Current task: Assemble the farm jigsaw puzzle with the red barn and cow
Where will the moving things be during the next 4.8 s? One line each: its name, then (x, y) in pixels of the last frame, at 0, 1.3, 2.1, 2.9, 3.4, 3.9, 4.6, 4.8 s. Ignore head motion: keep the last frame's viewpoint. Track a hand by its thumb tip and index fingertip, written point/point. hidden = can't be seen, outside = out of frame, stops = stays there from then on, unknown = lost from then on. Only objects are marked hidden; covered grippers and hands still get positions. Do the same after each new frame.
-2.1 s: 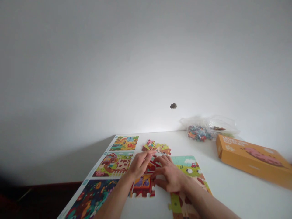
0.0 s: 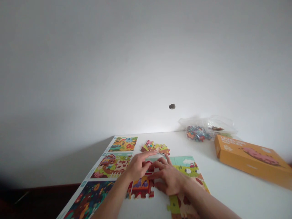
left hand: (150, 162)/(157, 153) (145, 155)/(144, 146) (144, 154)/(145, 147) (140, 150)/(140, 147) (144, 153)/(145, 148) (145, 155)/(152, 149) (151, 154)/(155, 150) (152, 152)/(153, 147)
right hand: (157, 188)/(146, 181) (168, 156)/(167, 154) (169, 154)/(168, 147) (172, 150)/(173, 150) (177, 150)/(176, 150) (179, 151)/(176, 150) stops

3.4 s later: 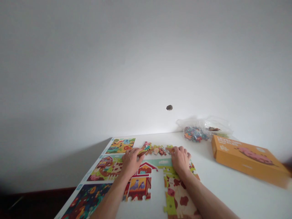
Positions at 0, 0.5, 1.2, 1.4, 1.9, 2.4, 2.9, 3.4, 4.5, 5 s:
left hand: (142, 155)/(143, 150) (142, 157)/(149, 150) (149, 156)/(152, 152) (150, 154)/(150, 148) (142, 146)/(145, 145) (146, 153)/(150, 151) (145, 152)/(150, 150) (147, 153)/(149, 149) (146, 153)/(149, 148) (151, 155)/(155, 149)
right hand: (175, 152)/(174, 151) (176, 152)/(174, 151) (177, 153)/(175, 151) (177, 152)/(175, 151) (176, 151)/(175, 151) (176, 151)/(175, 151) (176, 151)/(175, 151) (176, 151)/(175, 151) (173, 150)/(174, 146) (173, 151)/(175, 146)

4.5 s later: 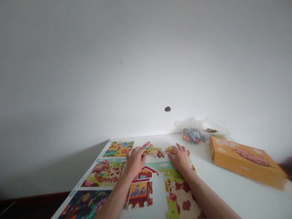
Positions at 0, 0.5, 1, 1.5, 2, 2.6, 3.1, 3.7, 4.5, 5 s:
orange and green puzzle piece: (170, 150) (171, 151) (162, 153) (158, 158) (157, 156) (158, 155) (160, 157) (158, 153) stops
left hand: (144, 156)/(147, 151) (149, 159)/(153, 152) (155, 167)/(155, 149) (154, 163)/(156, 151) (153, 160)/(154, 147) (153, 161)/(156, 149) (153, 159)/(156, 158) (150, 156)/(153, 155) stops
right hand: (171, 153)/(172, 148) (172, 153)/(174, 148) (163, 156)/(165, 149) (160, 165)/(159, 156) (161, 164)/(157, 152) (165, 153)/(164, 146) (165, 153)/(163, 148) (162, 161)/(161, 147) (163, 159)/(160, 148) (162, 160)/(160, 150)

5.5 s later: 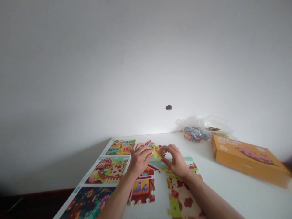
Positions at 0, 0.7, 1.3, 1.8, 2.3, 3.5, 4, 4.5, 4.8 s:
orange and green puzzle piece: (158, 151) (172, 149) hidden hidden hidden hidden hidden hidden hidden
teal and yellow puzzle piece: hidden hidden (147, 149) (147, 149) (147, 149) (148, 149) (158, 155) (159, 154) (164, 149)
left hand: (152, 153)/(154, 153) (147, 156)/(147, 152) (144, 151)/(143, 145) (146, 154)/(146, 147) (141, 150)/(141, 145) (145, 150)/(148, 144) (155, 157)/(157, 148) (155, 160)/(157, 148) (140, 152)/(143, 146)
right hand: (164, 159)/(162, 148) (172, 151)/(173, 147) (166, 155)/(165, 156) (160, 163)/(160, 159) (161, 162)/(160, 159) (162, 162)/(160, 159) (163, 156)/(159, 150) (165, 153)/(163, 149) (169, 150)/(167, 146)

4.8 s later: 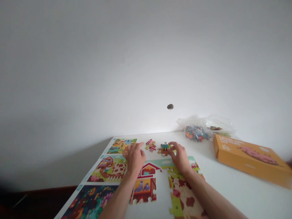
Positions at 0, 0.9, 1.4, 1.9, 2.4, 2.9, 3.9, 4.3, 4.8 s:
teal and yellow puzzle piece: (165, 148) (165, 148) (165, 148) (165, 148) (166, 148) (172, 145) hidden hidden hidden
teal and green puzzle piece: hidden hidden hidden hidden hidden hidden (154, 149) (149, 148) (148, 148)
left hand: (141, 151)/(144, 145) (141, 154)/(147, 147) (144, 160)/(150, 149) (143, 155)/(149, 150) (141, 156)/(150, 151) (149, 155)/(154, 152) (152, 157)/(158, 153) (158, 162)/(162, 152) (153, 158)/(157, 150)
right hand: (170, 149)/(169, 145) (171, 149)/(169, 146) (171, 150)/(169, 146) (171, 150)/(169, 146) (172, 150)/(170, 146) (178, 148)/(176, 144) (170, 156)/(167, 146) (169, 155)/(166, 149) (169, 153)/(169, 153)

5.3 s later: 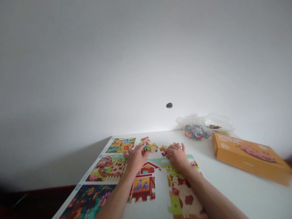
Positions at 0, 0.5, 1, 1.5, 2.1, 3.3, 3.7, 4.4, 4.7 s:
teal and green puzzle piece: (146, 148) (146, 148) (149, 146) (156, 151) (157, 150) (152, 146) (151, 148) (151, 149) hidden
red and white puzzle piece: (164, 151) (166, 151) (167, 149) (167, 150) (167, 151) (167, 150) (166, 159) (164, 162) (161, 154)
left hand: (146, 152)/(145, 146) (146, 153)/(146, 146) (147, 150)/(149, 141) (155, 153)/(154, 148) (152, 154)/(153, 146) (149, 153)/(148, 145) (149, 154)/(148, 146) (149, 154)/(148, 146) (155, 163)/(159, 148)
right hand: (167, 153)/(166, 155) (173, 152)/(166, 148) (170, 151)/(168, 147) (161, 157)/(160, 146) (164, 154)/(165, 140) (167, 153)/(171, 140) (168, 166)/(163, 152) (170, 168)/(162, 150) (166, 162)/(161, 148)

